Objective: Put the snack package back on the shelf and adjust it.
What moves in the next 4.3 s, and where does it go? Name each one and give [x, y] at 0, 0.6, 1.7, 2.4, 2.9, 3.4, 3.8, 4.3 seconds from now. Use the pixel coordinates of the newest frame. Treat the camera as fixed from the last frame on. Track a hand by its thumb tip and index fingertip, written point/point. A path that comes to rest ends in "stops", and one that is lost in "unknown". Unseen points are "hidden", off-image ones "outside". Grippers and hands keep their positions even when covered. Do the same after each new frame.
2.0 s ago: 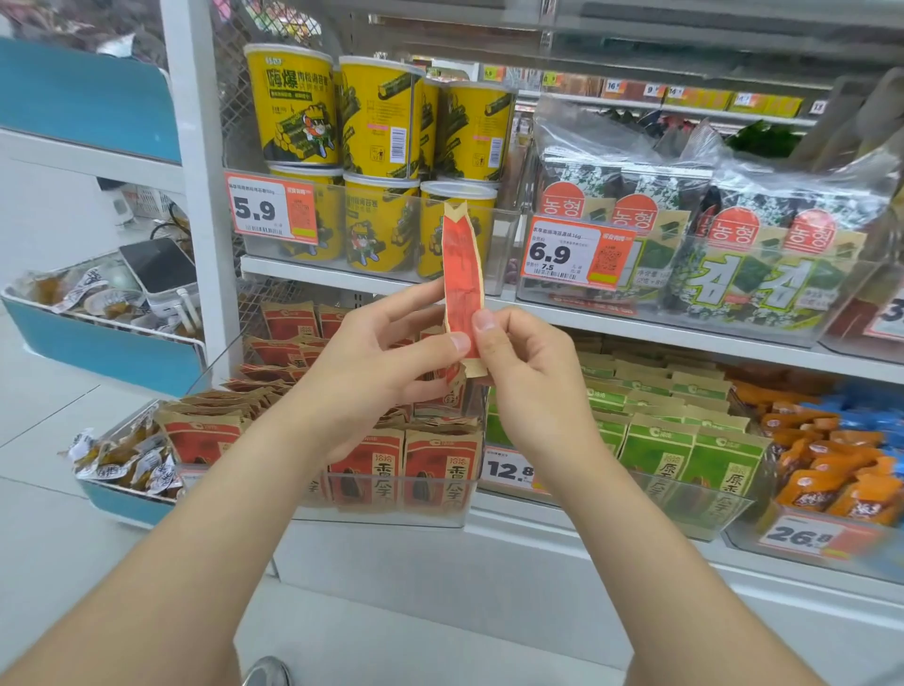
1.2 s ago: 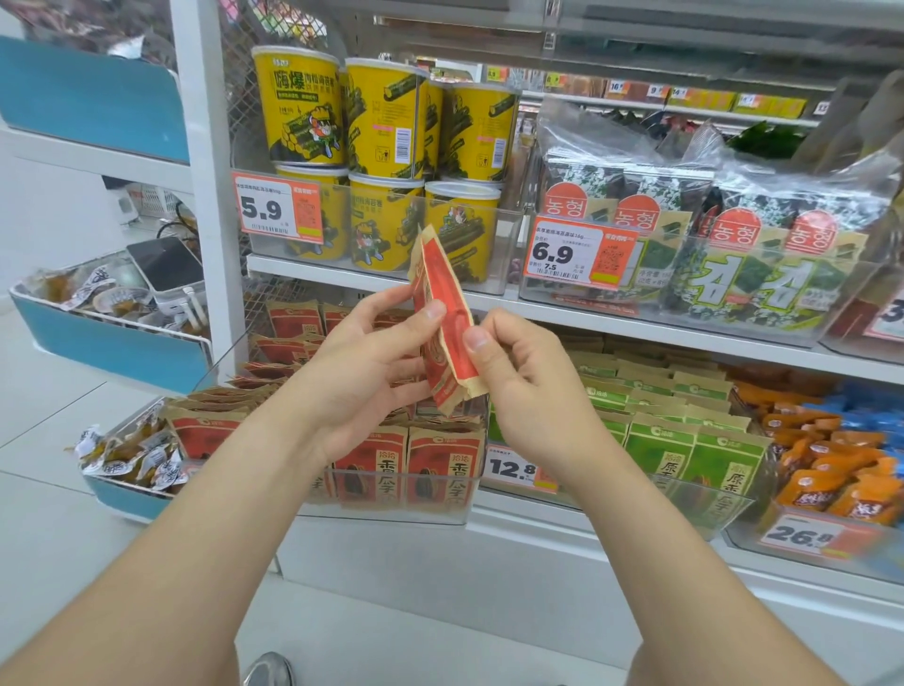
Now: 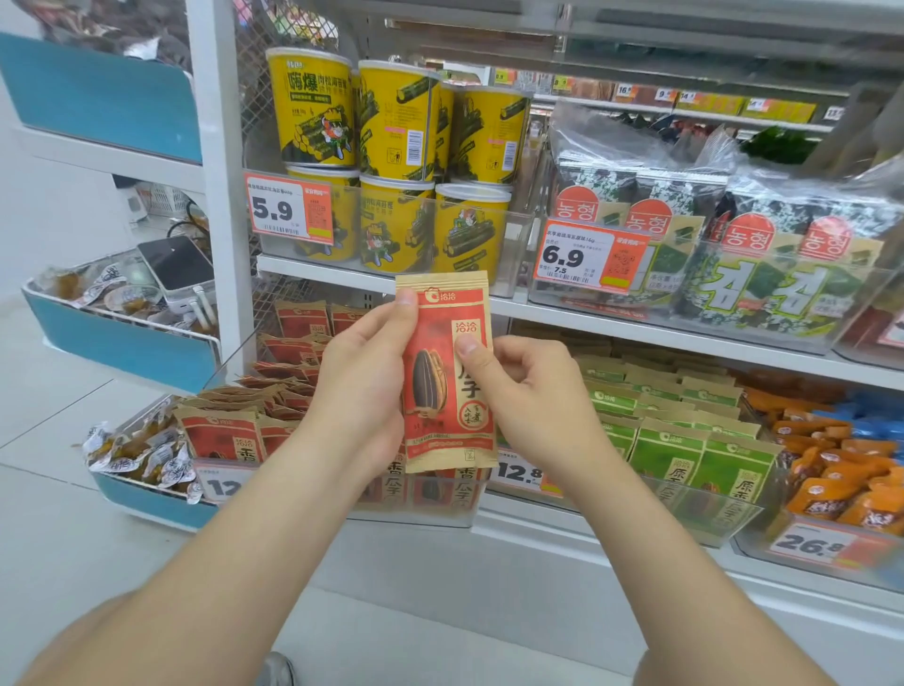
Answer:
red sunflower seed packet: [448, 372] [499, 344] [470, 298] [454, 302] [415, 342] [446, 379] [476, 396] [474, 372]
left hand: [413, 298]/[440, 311] [490, 440]/[498, 383] [461, 360]/[476, 296] [444, 384]/[460, 293] [432, 290]/[400, 286] [470, 311]/[463, 265] [482, 327]/[502, 289] [484, 344]/[477, 268]
right hand: [464, 336]/[463, 377] [536, 311]/[505, 360] [472, 336]/[465, 293] [454, 367]/[471, 355] [438, 408]/[451, 391] [488, 330]/[465, 344] [504, 324]/[487, 344] [502, 335]/[479, 343]

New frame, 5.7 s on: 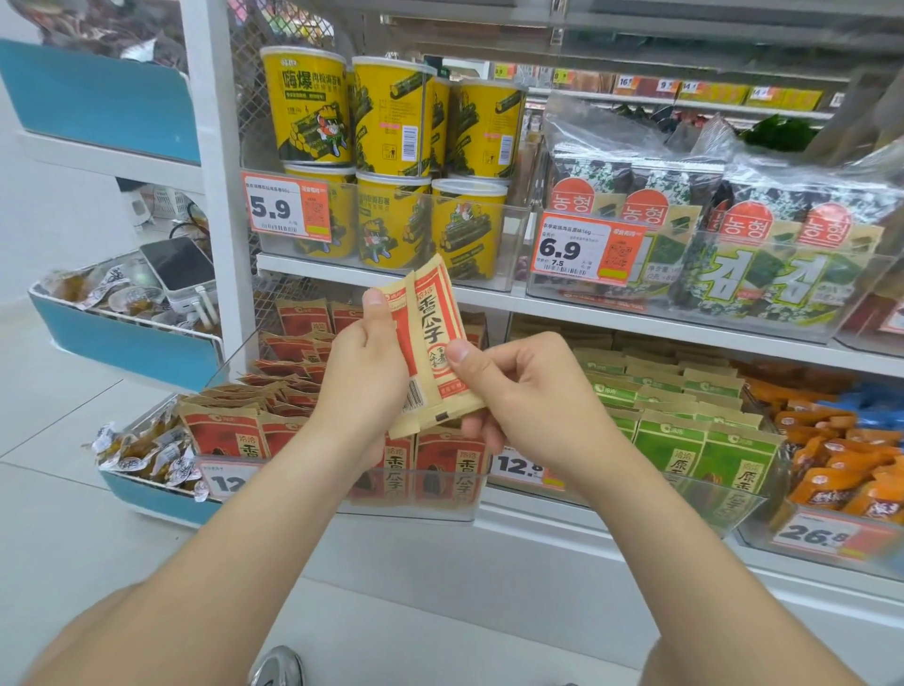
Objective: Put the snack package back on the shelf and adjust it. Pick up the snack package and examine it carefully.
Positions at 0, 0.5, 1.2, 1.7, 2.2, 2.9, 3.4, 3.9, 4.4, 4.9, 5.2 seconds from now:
red sunflower seed packet: [429, 348] [434, 330] [476, 353] [454, 369] [458, 383] [443, 397] [435, 391] hidden hidden hidden hidden
red sunflower seed packet: hidden hidden [450, 341] [450, 341] [450, 341] [450, 341] [450, 341] [444, 359] [443, 370] [446, 322] [451, 324]
left hand: [377, 290]/[433, 336] [384, 289]/[437, 345] [381, 308]/[400, 321] [460, 412]/[439, 411] [440, 400]/[441, 412] [456, 451]/[443, 389] [457, 429]/[441, 341] [457, 449]/[437, 401] [447, 448]/[431, 396] [412, 321]/[401, 323] [448, 287]/[429, 258]
right hand: [454, 341]/[446, 403] [474, 333]/[478, 395] [489, 361]/[501, 353] [476, 369]/[438, 333] [480, 372]/[450, 362] [460, 377]/[434, 372] [448, 361]/[446, 368] [466, 356]/[461, 332] [464, 358]/[461, 354] [477, 293]/[497, 303] [489, 280]/[489, 299]

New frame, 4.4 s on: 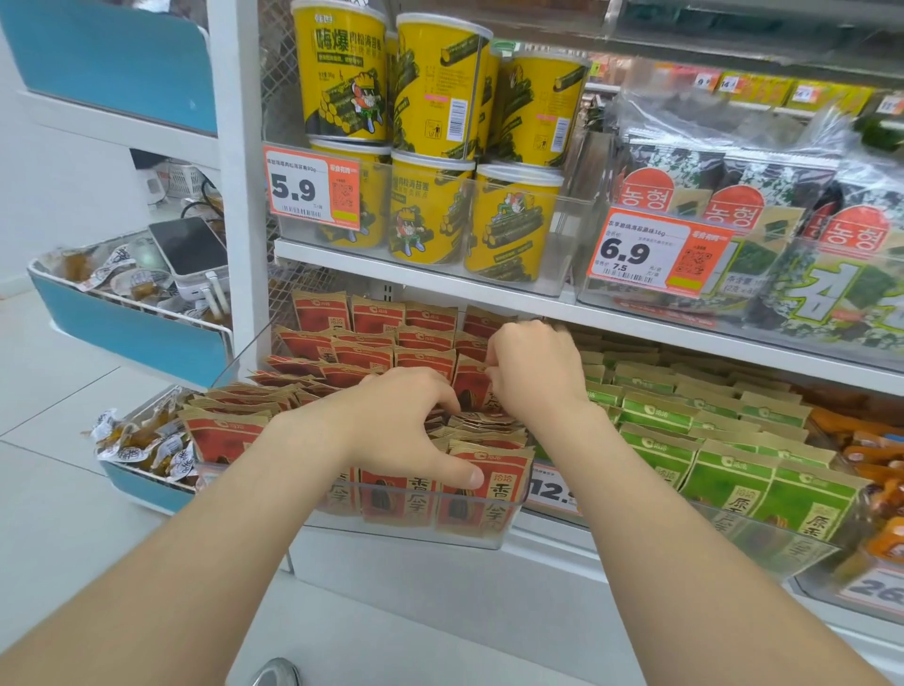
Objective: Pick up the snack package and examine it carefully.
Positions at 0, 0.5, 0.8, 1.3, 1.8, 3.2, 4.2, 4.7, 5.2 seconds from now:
red sunflower seed packet: [475, 379] [498, 332] [518, 339] [537, 404] [515, 385] [535, 315] [511, 430] [544, 411] [569, 403]
left hand: [485, 475]/[463, 409] [452, 326]/[440, 328] [513, 292]/[489, 255] [539, 309]/[544, 321] [495, 291]/[522, 307] [526, 359]/[508, 289] [470, 325]/[507, 342] [497, 320]/[532, 331] [527, 337]/[550, 323]
right hand: [498, 366]/[495, 361] [536, 298]/[556, 311] [571, 287]/[565, 310] [553, 306]/[532, 321] [521, 347]/[517, 328] [553, 336]/[543, 382] [533, 381]/[554, 392] [572, 350]/[558, 380] [551, 335]/[551, 341]

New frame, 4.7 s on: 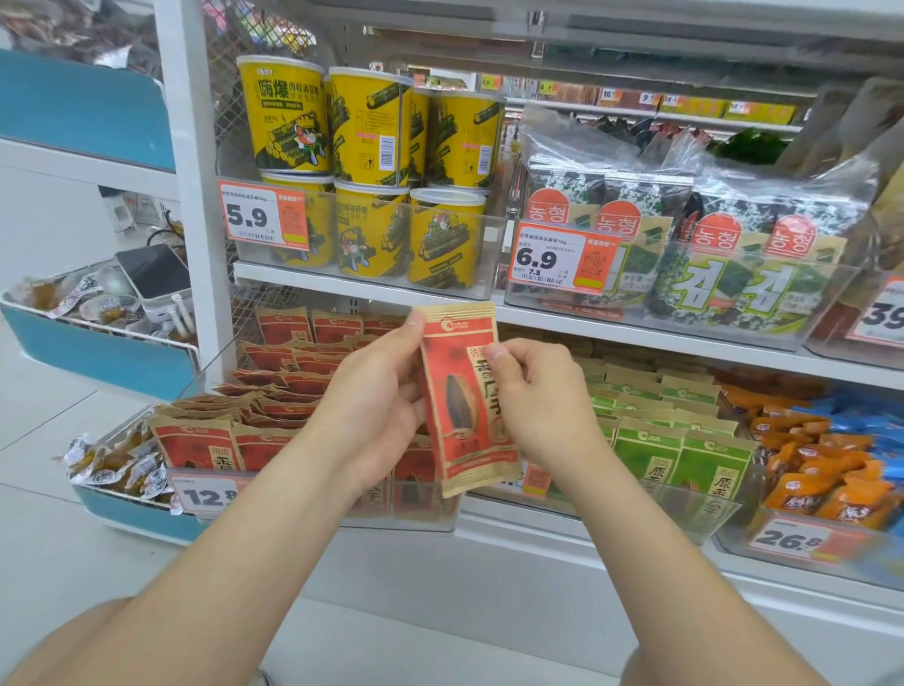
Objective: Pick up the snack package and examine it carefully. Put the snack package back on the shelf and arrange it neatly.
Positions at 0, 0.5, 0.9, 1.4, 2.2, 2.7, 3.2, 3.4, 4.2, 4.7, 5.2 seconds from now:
red sunflower seed packet: [468, 397] [479, 387] [474, 387] [418, 322] [468, 298] [443, 326] [437, 332] [449, 358] [461, 381] [447, 390] [479, 388]
left hand: [422, 322]/[456, 330] [444, 334]/[468, 322] [447, 338]/[457, 330] [397, 306]/[407, 299] [443, 338]/[454, 304] [432, 337]/[438, 327] [449, 351]/[411, 327] [458, 369]/[429, 318] [410, 319]/[461, 323] [404, 327]/[460, 334] [481, 340]/[468, 313]
right hand: [492, 344]/[484, 371] [460, 331]/[463, 336] [478, 330]/[463, 359] [429, 359]/[451, 357] [483, 334]/[449, 355] [446, 367]/[426, 386] [462, 355]/[447, 368] [484, 345]/[458, 353] [478, 336]/[460, 334] [451, 332]/[446, 340] [491, 317]/[488, 322]

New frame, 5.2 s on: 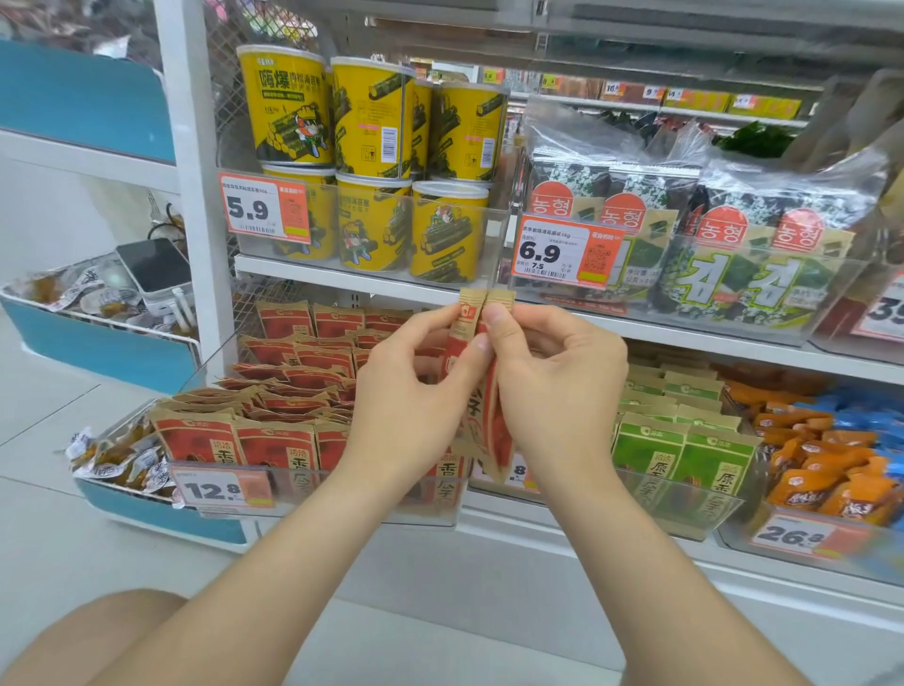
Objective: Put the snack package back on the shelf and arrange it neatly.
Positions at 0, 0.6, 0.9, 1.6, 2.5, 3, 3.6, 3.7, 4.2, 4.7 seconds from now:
red sunflower seed packet: [482, 382] [477, 381] [473, 363] [463, 359] [493, 339] [429, 375] [434, 400] [434, 404] [434, 404] hidden
left hand: [483, 334]/[471, 306] [458, 326]/[461, 339] [486, 335]/[473, 337] [436, 313]/[448, 331] [348, 341]/[368, 345] [434, 412]/[414, 409] [429, 384]/[428, 387] [427, 389]/[417, 400] [428, 405]/[417, 381] [407, 378]/[409, 392]
right hand: [494, 311]/[491, 316] [499, 311]/[496, 323] [518, 302]/[520, 310] [463, 349]/[462, 336] [510, 330]/[524, 343] [448, 367]/[424, 360] [449, 356]/[433, 363] [448, 351]/[442, 366] [446, 362]/[432, 376] [448, 375]/[444, 364]

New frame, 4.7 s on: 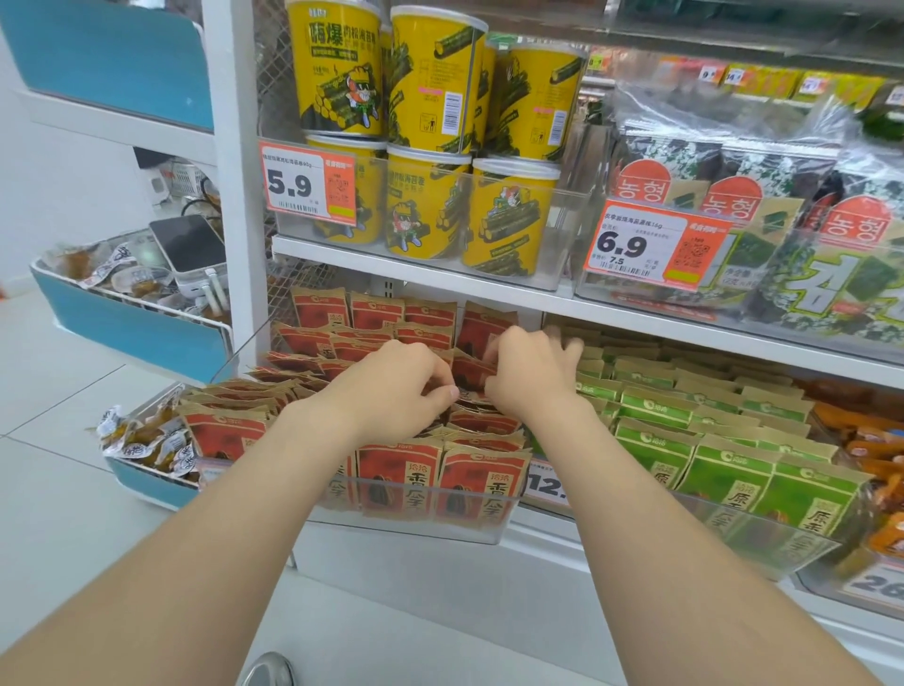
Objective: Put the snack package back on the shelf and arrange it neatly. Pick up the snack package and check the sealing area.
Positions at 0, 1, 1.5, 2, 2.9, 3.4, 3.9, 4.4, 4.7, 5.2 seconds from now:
red sunflower seed packet: [476, 373] [557, 377] [529, 401] [535, 407] [525, 315] [562, 300] [526, 338] [569, 379] [580, 377] [583, 390]
left hand: [455, 380]/[454, 395] [502, 290]/[521, 297] [511, 308]/[512, 287] [520, 288]/[553, 321] [498, 291]/[486, 299] [522, 359]/[532, 321] [508, 324]/[526, 324] [520, 348]/[530, 374] [533, 343]/[543, 370] [532, 403]/[546, 390]
right hand: [496, 378]/[492, 365] [614, 284]/[632, 249] [552, 327]/[529, 317] [539, 323]/[524, 332] [517, 335]/[515, 362] [556, 323]/[560, 365] [491, 379]/[514, 407] [575, 319]/[566, 317] [579, 315]/[581, 324] [610, 325]/[587, 347]

